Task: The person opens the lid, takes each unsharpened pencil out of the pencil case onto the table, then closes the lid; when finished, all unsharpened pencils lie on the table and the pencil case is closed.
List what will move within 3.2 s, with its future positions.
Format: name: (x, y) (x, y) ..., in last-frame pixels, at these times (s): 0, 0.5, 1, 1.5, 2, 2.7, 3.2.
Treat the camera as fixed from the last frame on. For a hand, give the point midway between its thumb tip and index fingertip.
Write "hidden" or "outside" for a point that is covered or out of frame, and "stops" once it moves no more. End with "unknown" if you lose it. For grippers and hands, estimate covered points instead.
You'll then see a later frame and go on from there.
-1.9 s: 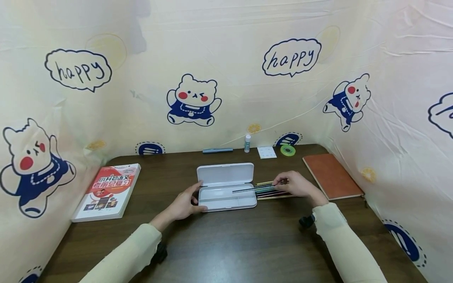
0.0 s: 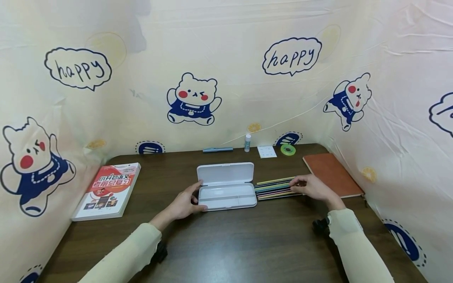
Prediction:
right hand: (283, 187) (265, 179) (250, 171) (247, 171) (248, 174) (243, 189) (242, 191)

